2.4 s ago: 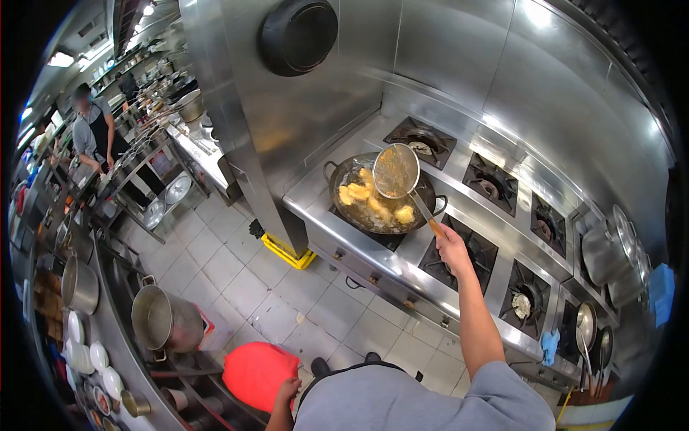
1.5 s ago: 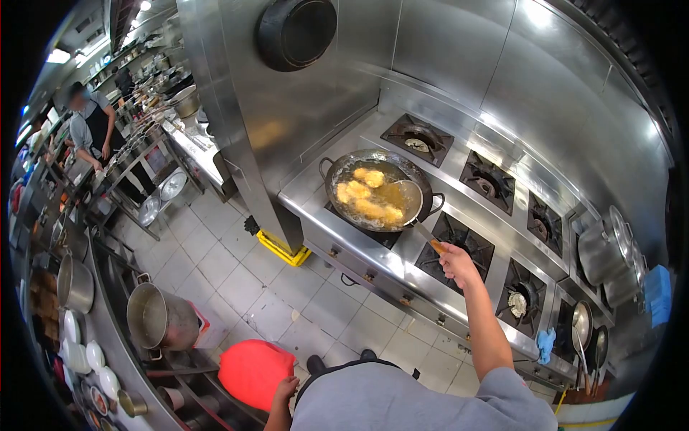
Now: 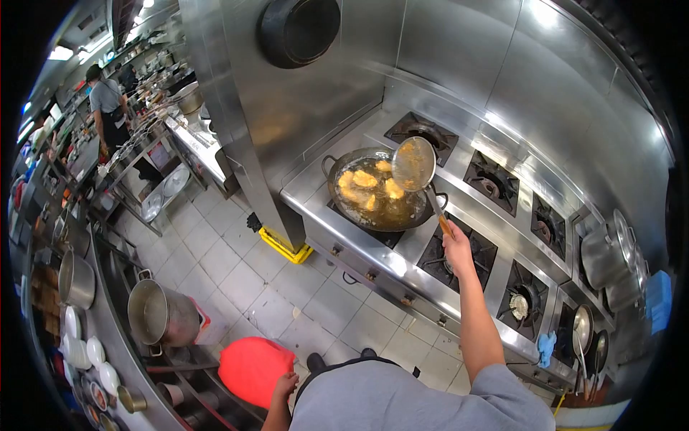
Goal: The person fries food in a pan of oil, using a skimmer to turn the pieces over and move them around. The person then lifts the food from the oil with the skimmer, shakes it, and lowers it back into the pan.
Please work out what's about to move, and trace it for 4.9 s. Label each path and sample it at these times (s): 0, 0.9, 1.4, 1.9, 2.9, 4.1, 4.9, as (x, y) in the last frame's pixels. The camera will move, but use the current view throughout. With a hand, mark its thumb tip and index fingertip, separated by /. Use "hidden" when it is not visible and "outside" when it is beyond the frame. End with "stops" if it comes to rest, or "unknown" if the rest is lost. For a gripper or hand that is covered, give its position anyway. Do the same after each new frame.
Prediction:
wire skimmer with wooden handle: (413, 165) (402, 172) (422, 164) (413, 199) (433, 168) (393, 196) (421, 172)
golden battered food piece: (394, 189) (395, 213) (395, 213) (391, 215) (404, 219) stops
golden battered food piece: (364, 179) (364, 179) (364, 179) (364, 179) (364, 179) (364, 179) (390, 173)
right hand: (445, 233)/(447, 220) (436, 231)/(436, 219) (450, 226)/(452, 213) (454, 256)/(452, 243) (460, 231)/(462, 218) (447, 255)/(442, 244) (445, 224)/(445, 213)

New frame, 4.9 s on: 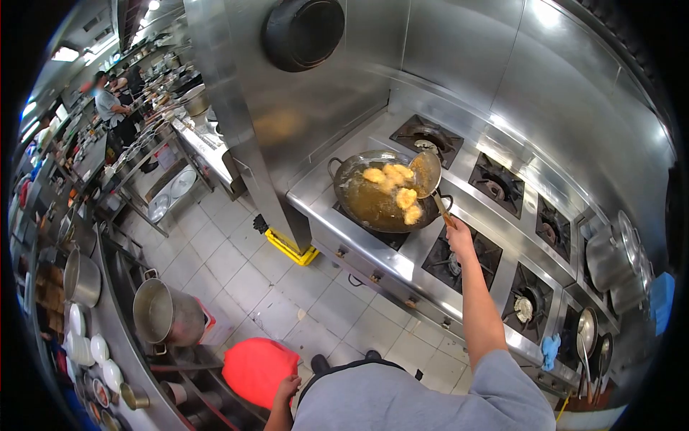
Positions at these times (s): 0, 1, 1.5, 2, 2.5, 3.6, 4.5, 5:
wire skimmer with wooden handle: (425, 175) (439, 173) (415, 202) (413, 192) (433, 164) (408, 172) (413, 184) (398, 176)
golden battered food piece: (393, 175) (382, 177) (382, 177) (382, 177) (382, 177) (382, 177) (382, 177) (369, 185)
golden battered food piece: (406, 198) (406, 198) (391, 201) (380, 198) (373, 212) stops
right hand: (449, 226)/(450, 215) (466, 229)/(471, 217) (452, 257)/(451, 246) (452, 255)/(452, 241) (454, 225)/(457, 213) (453, 236)/(451, 224) (436, 229)/(431, 224) (432, 225)/(428, 217)

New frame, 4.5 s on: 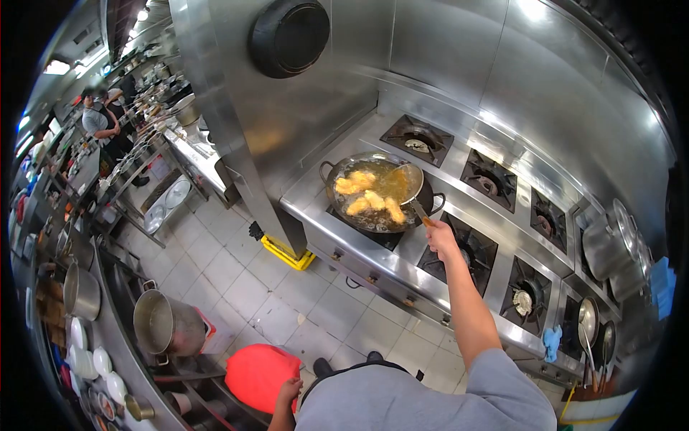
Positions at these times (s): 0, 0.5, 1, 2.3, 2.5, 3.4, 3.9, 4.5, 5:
wire skimmer with wooden handle: (404, 184) (389, 176) (434, 174) (409, 192) (404, 193) (418, 180) (387, 173) (423, 157) (414, 202)
golden battered food piece: (363, 180) (355, 187) stops
right hand: (429, 228)/(424, 223) (424, 224)/(421, 216) (464, 232)/(467, 219) (443, 241)/(441, 230) (440, 246)/(437, 234) (443, 227)/(442, 217) (416, 213)/(413, 206) (452, 213)/(456, 199) (456, 252)/(454, 238)

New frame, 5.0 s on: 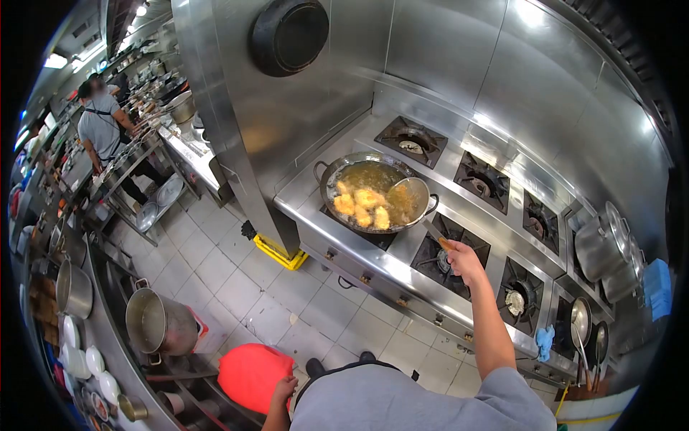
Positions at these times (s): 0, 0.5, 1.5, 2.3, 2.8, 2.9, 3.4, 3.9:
wire skimmer with wooden handle: (408, 201) (406, 182) (392, 172) (394, 164) (424, 182) (420, 188) (406, 189) (425, 172)
golden battered food piece: (381, 219) (381, 219) (381, 219) (381, 219) (381, 219) (381, 219) (386, 212) (393, 185)
right hand: (450, 252)/(447, 238) (445, 246)/(443, 233) (413, 215)/(412, 207) (423, 225)/(425, 214) (455, 235)/(459, 223) (453, 240)/(456, 228) (445, 250)/(446, 237) (454, 227)/(457, 213)

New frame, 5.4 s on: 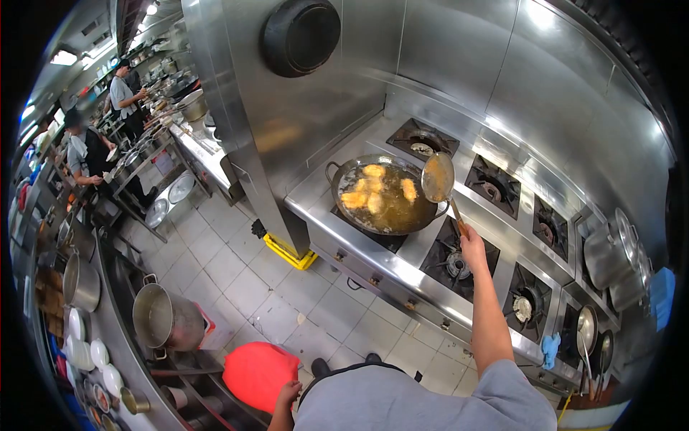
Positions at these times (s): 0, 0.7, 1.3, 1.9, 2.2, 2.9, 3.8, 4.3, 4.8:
wire skimmer with wooden handle: (437, 178) (410, 194) (440, 173) (409, 176) (398, 169) (438, 182) (393, 187) (393, 168) (381, 173)
right hand: (463, 234)/(467, 223) (451, 259)/(452, 245) (464, 229)/(467, 218) (437, 228)/(438, 216) (436, 226)/(437, 213) (467, 239)/(471, 227) (439, 249)/(438, 235) (435, 224)/(434, 212) (411, 221)/(413, 211)

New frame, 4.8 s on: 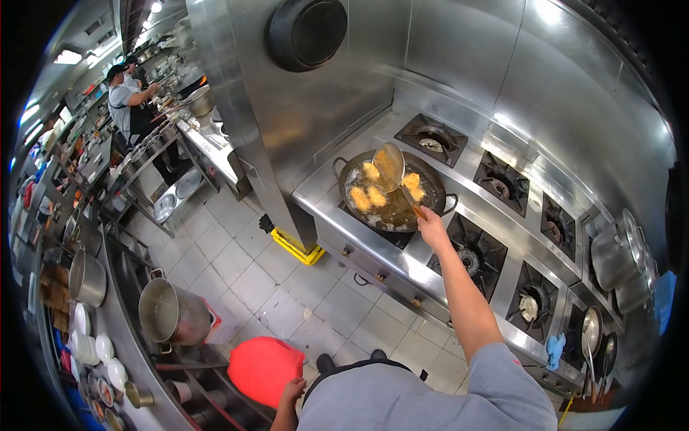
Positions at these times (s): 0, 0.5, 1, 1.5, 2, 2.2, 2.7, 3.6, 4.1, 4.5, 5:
wire skimmer with wooden handle: (389, 168) (406, 160) (437, 187) (411, 188) (430, 172) (446, 173) (425, 184) (402, 181) (438, 178) (418, 188) (395, 177)
golden battered food piece: (416, 193) (416, 193) (416, 193) (403, 213) (397, 212) stops
right hand: (418, 217)/(421, 207) (444, 223)/(444, 211) (465, 243)/(468, 230) (448, 250)/(449, 235) (459, 239)/(462, 226) (470, 235)/(475, 223) (448, 234)/(450, 224) (445, 245)/(445, 232) (466, 236)/(470, 224) (444, 240)/(443, 227) (429, 236)/(431, 224)

